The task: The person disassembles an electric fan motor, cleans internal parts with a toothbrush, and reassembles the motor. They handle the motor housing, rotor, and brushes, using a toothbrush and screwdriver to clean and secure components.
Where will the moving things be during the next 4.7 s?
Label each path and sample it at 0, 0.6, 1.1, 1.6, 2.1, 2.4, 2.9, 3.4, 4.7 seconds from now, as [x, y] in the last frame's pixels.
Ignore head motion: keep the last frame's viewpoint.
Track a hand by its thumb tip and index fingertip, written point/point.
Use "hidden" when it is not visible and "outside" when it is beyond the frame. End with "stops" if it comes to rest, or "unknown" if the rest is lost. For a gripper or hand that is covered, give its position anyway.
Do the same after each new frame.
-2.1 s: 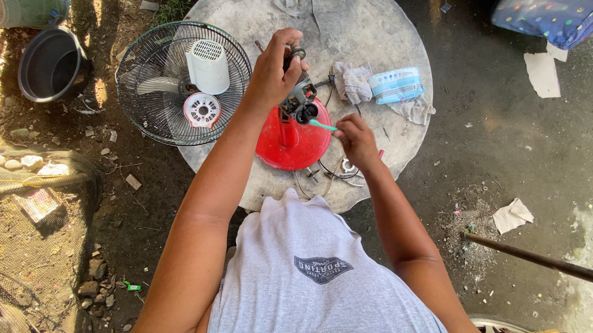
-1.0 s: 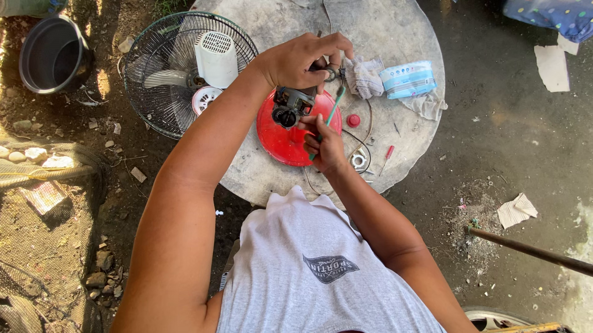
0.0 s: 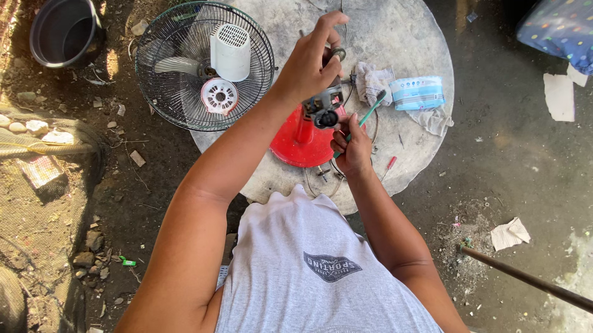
green toothbrush: [360, 123] [328, 149] [347, 130] [360, 112] [356, 127] [354, 151] [358, 158] stops
small round gear: [339, 55] [353, 71] [356, 70] [353, 60] [353, 55] [353, 54] [351, 55] [315, 91] [354, 130]
grey metal fan motor: [322, 92] [327, 96] [331, 94] [331, 88] [332, 85] [333, 86] [329, 87] [331, 77] [331, 77]
left hand: [334, 59]/[343, 21] [348, 74]/[363, 53] [358, 73]/[371, 48] [349, 63]/[367, 35] [348, 56]/[364, 26] [347, 57]/[363, 26] [345, 59]/[359, 33] [315, 97]/[296, 73] [324, 120]/[312, 98]
right hand: [357, 115]/[342, 121] [334, 147]/[317, 153] [351, 132]/[353, 128] [361, 118]/[363, 117] [356, 129]/[356, 125] [355, 155]/[355, 153] [359, 159]/[365, 146] [370, 138]/[377, 126] [356, 143]/[356, 120]

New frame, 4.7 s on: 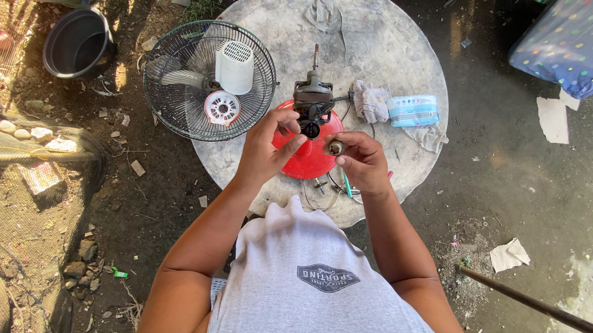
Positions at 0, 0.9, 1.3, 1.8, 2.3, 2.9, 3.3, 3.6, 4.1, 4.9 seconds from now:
small round gear: [335, 148] [336, 133] [321, 130] [314, 129] [313, 131] [308, 124] [302, 125] stops
left hand: [306, 137]/[295, 116] [327, 87]/[325, 77] [327, 79]/[326, 73] [325, 77]/[327, 71] stops
right hand: [338, 160]/[337, 138] [334, 142]/[338, 127] [322, 142]/[325, 123] [315, 141]/[316, 124] [317, 139]/[317, 126] [310, 129]/[315, 119] [311, 129]/[308, 122] [326, 128]/[315, 116] [319, 131]/[303, 121] [311, 136]/[306, 122]

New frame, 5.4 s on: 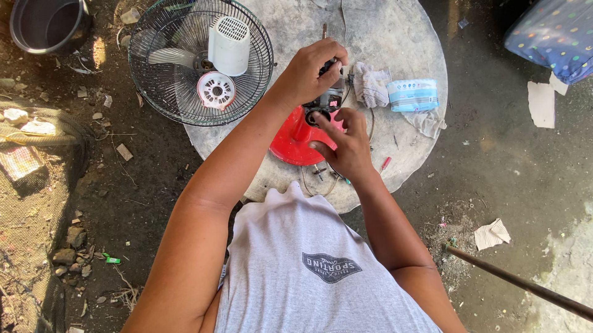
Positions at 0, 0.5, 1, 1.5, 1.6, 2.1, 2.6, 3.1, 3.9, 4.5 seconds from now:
left hand: [341, 64]/[340, 62] [341, 72]/[345, 65] [348, 78]/[348, 68] [324, 67]/[321, 59] [322, 64]/[317, 58] [322, 60]/[315, 58] [323, 69]/[318, 60] [322, 65]/[315, 61] [322, 64]/[312, 64] [321, 63]/[309, 64]
right hand: [310, 144]/[316, 115] [341, 136]/[362, 111] [346, 134]/[361, 112] [356, 45]/[350, 30] [347, 30]/[341, 20] [342, 30]/[341, 22] [333, 26]/[337, 29] [338, 29]/[341, 30] [335, 27]/[347, 37] [334, 30]/[348, 36]

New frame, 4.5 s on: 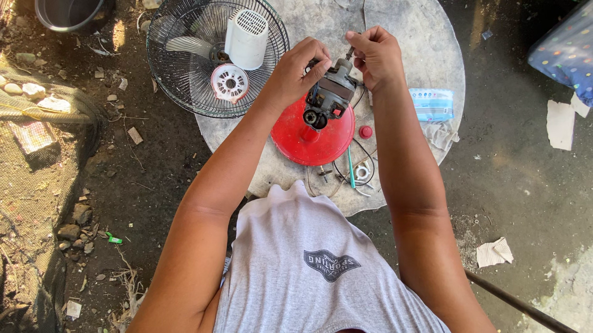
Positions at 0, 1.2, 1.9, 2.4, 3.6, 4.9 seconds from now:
left hand: [332, 64]/[321, 64] [276, 57]/[287, 42] [241, 105]/[248, 96] [307, 145]/[307, 110] [317, 146]/[318, 114] [316, 145]/[317, 113]
right hand: [350, 33]/[363, 40] [352, 28]/[363, 37] [361, 28]/[361, 39] [357, 32]/[365, 35] [361, 33]/[359, 24] [360, 27]/[353, 30]

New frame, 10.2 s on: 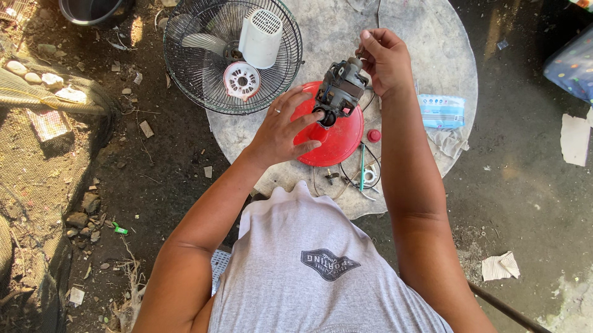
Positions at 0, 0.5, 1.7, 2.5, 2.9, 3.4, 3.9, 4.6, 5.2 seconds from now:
right hand: [366, 33]/[367, 36] [367, 36]/[362, 31] [366, 35]/[364, 24] [368, 35]/[361, 26] [362, 31]/[364, 39] [368, 35]/[364, 26] [362, 31]/[362, 35] [361, 32]/[363, 39] [369, 34]/[363, 28]

